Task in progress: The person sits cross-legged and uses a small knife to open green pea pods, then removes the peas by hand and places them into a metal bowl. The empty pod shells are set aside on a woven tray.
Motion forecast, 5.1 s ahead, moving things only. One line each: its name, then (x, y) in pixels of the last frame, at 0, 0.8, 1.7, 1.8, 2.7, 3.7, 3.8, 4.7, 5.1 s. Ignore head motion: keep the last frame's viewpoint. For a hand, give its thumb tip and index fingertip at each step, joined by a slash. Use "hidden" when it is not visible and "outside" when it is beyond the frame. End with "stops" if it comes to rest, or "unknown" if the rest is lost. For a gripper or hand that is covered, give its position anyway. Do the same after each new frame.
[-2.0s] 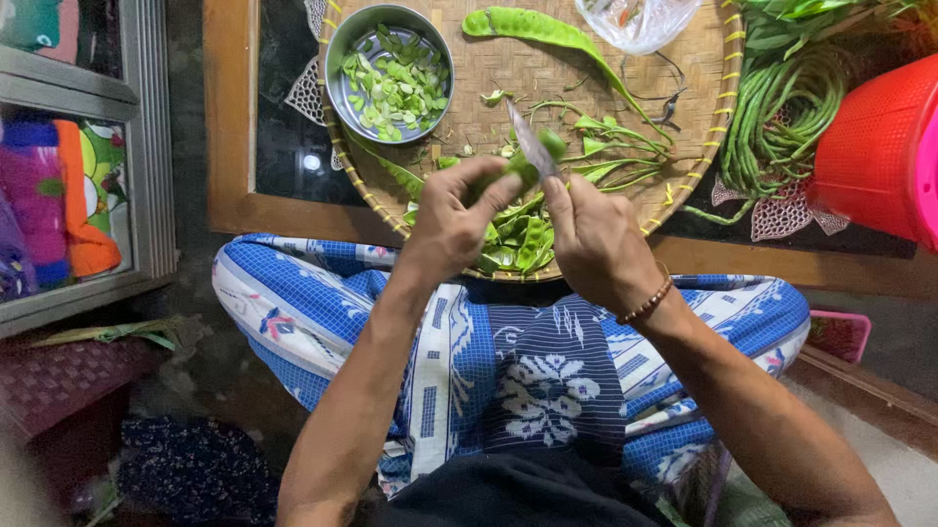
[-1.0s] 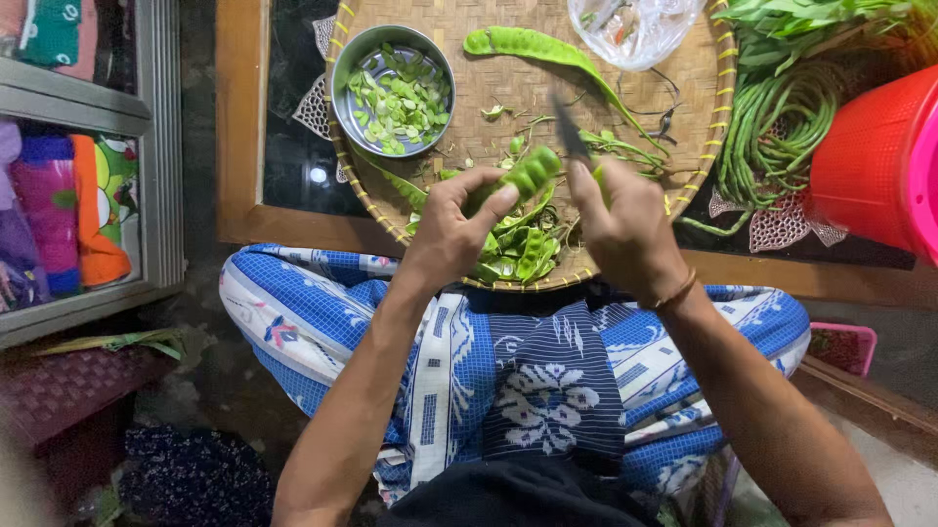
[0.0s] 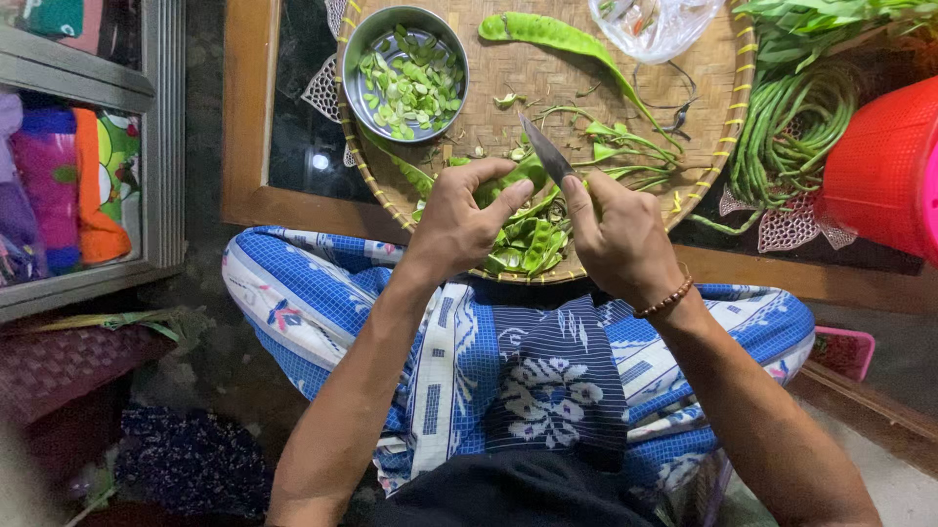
small knife with green handle: (561, 174) (563, 166) (561, 174) (564, 187) (587, 162) (569, 178) (569, 172) (570, 171) (561, 172)
green bean pod being shelled: (510, 183) (515, 182) (522, 189) (520, 174) (522, 189) (509, 175) (522, 190) stops
right hand: (569, 185)/(587, 216) (564, 184)/(578, 207) (567, 188)/(578, 215) (565, 196)/(577, 219) (586, 170)/(579, 191) (571, 188)/(588, 207) (571, 181)/(589, 198) (572, 182)/(582, 197) (566, 188)/(578, 204)

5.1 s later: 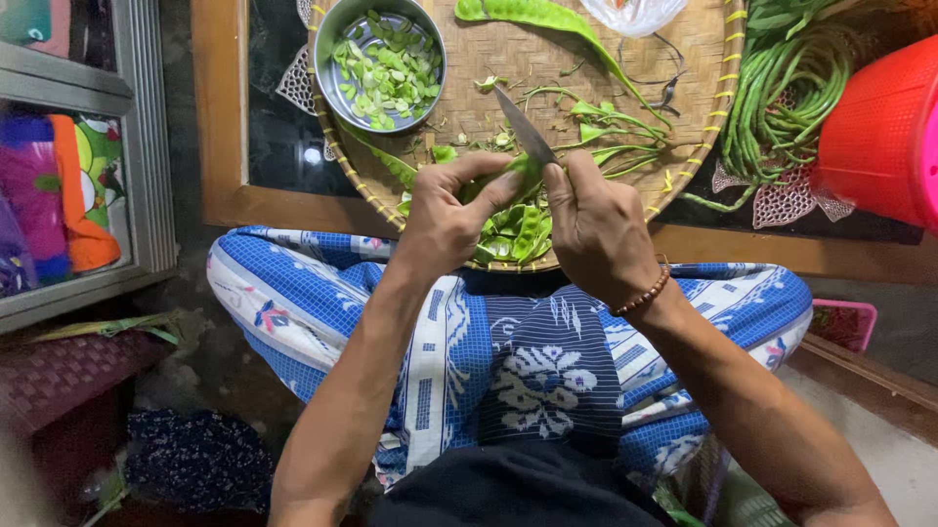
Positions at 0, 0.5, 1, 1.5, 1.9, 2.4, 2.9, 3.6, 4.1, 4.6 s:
small knife with green handle: (544, 157) (545, 176) (570, 123) (544, 132) stops
green bean pod being shelled: (506, 179) (494, 165) (497, 172) (518, 179) (537, 182) (532, 181) (521, 189) (548, 207) (506, 169) (513, 184)
left hand: (517, 179)/(522, 167) (504, 169)/(510, 156) (502, 177)/(503, 163) (514, 184)/(521, 162) (530, 184)/(529, 172) (522, 187)/(520, 181) (508, 192)/(519, 185) (538, 188)/(550, 186) (504, 154)/(510, 154) (501, 167)/(504, 162)
right hand: (551, 173)/(565, 189) (548, 188)/(555, 195) (570, 137)/(585, 135) (548, 180)/(533, 178) (561, 187)/(548, 186) (557, 178)/(539, 181) (541, 187)/(524, 196) (547, 174)/(538, 174) (549, 169)/(552, 147) (525, 169)/(517, 165)

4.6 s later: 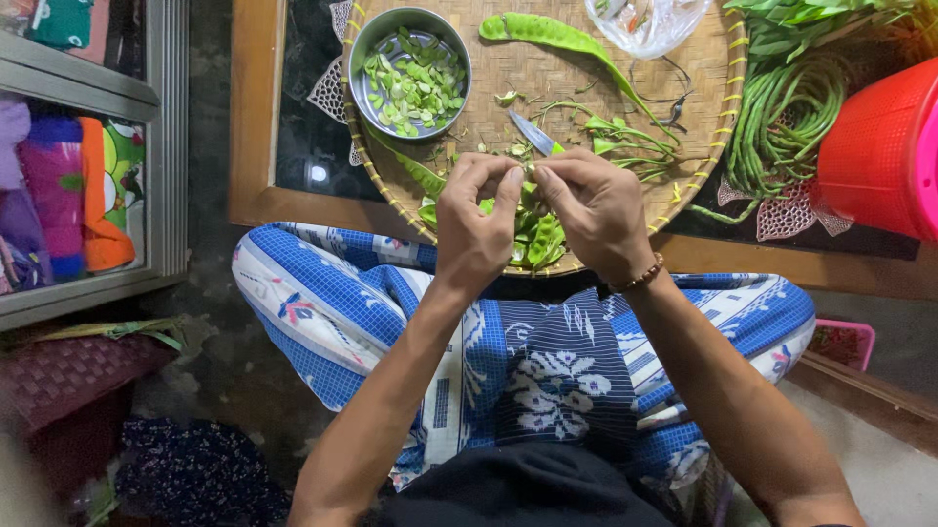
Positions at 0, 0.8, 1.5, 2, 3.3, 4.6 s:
green bean pod being shelled: (528, 187) (484, 176) (471, 166) (511, 181) (549, 217) (504, 171)
left hand: (517, 171)/(519, 167) (465, 170)/(474, 170) (455, 165)/(461, 160) (499, 171)/(501, 170) (523, 178)/(519, 177) (509, 156)/(523, 153)
right hand: (540, 173)/(531, 170) (516, 143)/(514, 153) (478, 180)/(475, 164) (524, 173)/(524, 158) (540, 169)/(536, 164) (554, 140)/(551, 124)

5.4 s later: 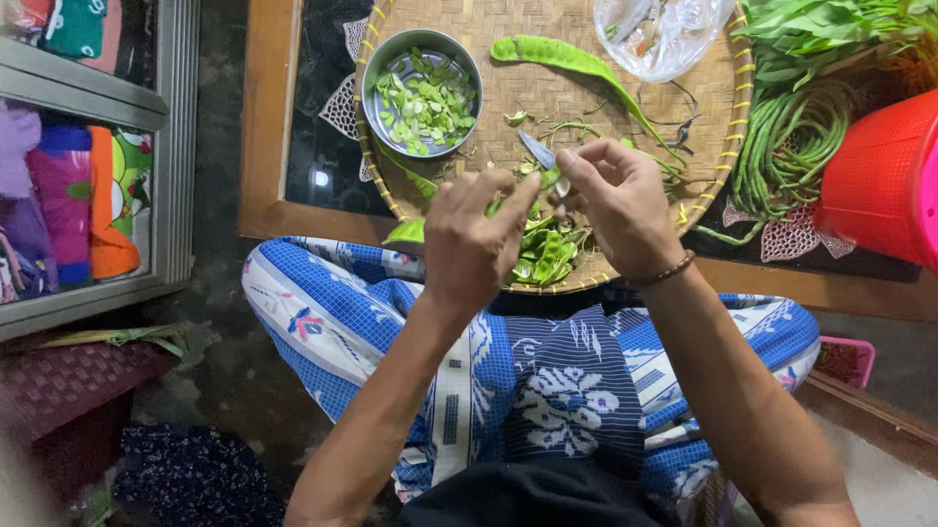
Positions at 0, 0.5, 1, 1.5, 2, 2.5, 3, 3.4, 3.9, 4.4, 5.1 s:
green bean pod being shelled: (506, 199) (529, 193) (532, 198) (519, 203) (512, 208) (504, 202) (491, 196) (467, 202) (471, 196) (498, 191) (503, 201)
small shelled green bean: hidden hidden hidden hidden hidden hidden (499, 181) (484, 106) hidden hidden hidden
left hand: (523, 207)/(536, 175) (544, 211)/(527, 182) (517, 195)/(517, 191) (508, 193)/(509, 194) (503, 194)/(506, 196) (491, 182)/(494, 185) (476, 178)/(483, 182) (448, 182)/(449, 188) (455, 176)/(456, 178) (492, 183)/(489, 182) (491, 188)/(490, 191)
right hand: (566, 161)/(562, 165) (575, 175)/(588, 157) (555, 189)/(556, 172) (547, 211)/(530, 197) (531, 228)/(515, 197) (524, 207)/(524, 197) (520, 199)/(510, 186) (488, 117)/(494, 108) (485, 178)/(487, 185) (508, 188)/(505, 194) (514, 206)/(506, 200)

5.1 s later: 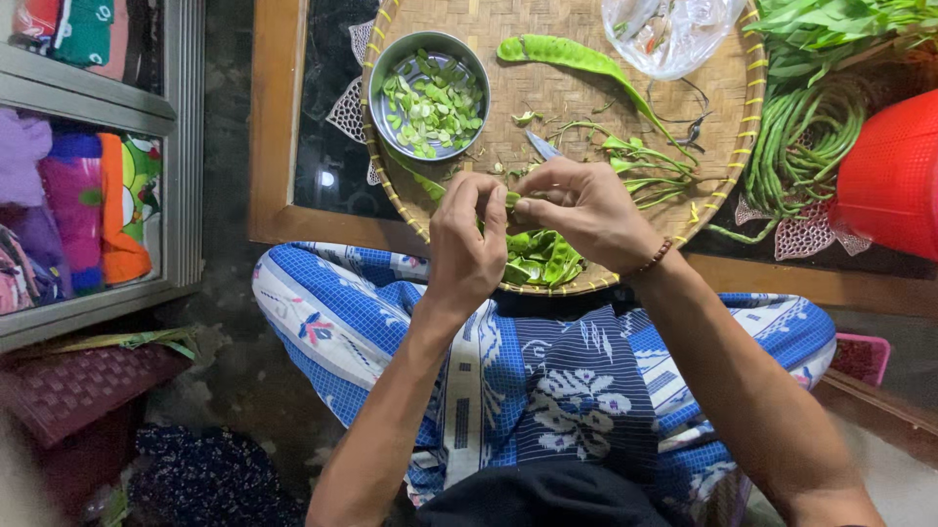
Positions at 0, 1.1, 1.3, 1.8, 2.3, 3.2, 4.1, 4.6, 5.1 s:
green bean pod being shelled: (511, 201) (532, 191) (535, 194) (547, 191) (531, 184) (526, 171) (547, 191) (553, 194) (559, 192)
left hand: (500, 187)/(498, 191) (520, 186)/(513, 180) (527, 200)/(528, 181) (538, 202)/(537, 181) (530, 182)/(516, 170) (521, 166)/(519, 155) (547, 208)/(536, 175) (550, 220)/(548, 195) (542, 198)/(553, 190)
right hand: (523, 205)/(514, 198) (558, 192)/(544, 186) (559, 192)/(547, 188) (559, 180)/(547, 180) (547, 166)/(539, 161) (554, 175)/(541, 153) (573, 181)/(574, 169) (588, 185)/(598, 168) (592, 191)/(606, 169)

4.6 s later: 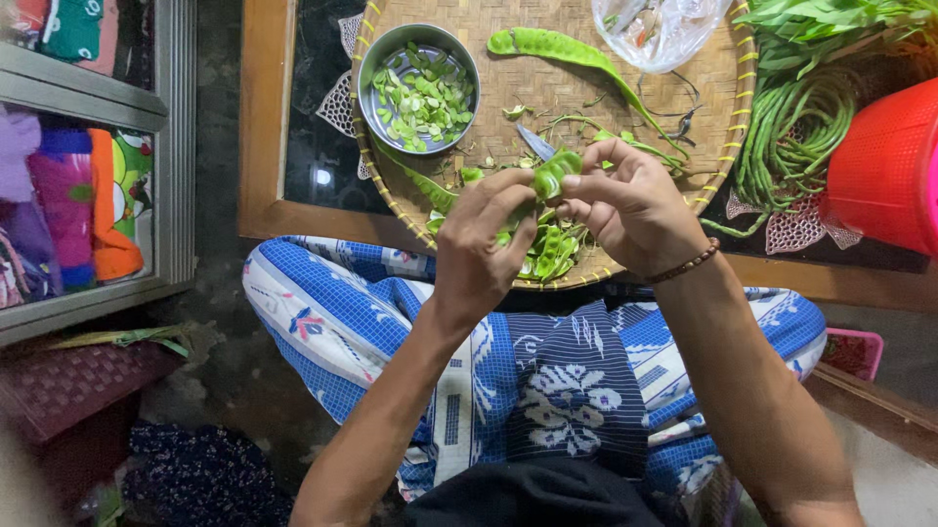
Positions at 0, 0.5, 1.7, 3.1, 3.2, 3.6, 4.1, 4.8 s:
green bean pod being shelled: (539, 187) (545, 185) (511, 175) (502, 195) (510, 192) (521, 197) (514, 174) (511, 183)
left hand: (536, 214)/(534, 188) (528, 192)/(539, 184) (498, 176)/(503, 172) (513, 215)/(497, 185) (519, 215)/(505, 186) (519, 208)/(505, 190) (516, 188)/(509, 180) (507, 195)/(509, 190)
right hand: (575, 178)/(585, 161) (578, 184)/(592, 161) (520, 189)/(524, 165) (538, 178)/(527, 160) (552, 175)/(541, 154) (564, 181)/(559, 153) (549, 189)/(546, 178) (535, 192)/(533, 181)

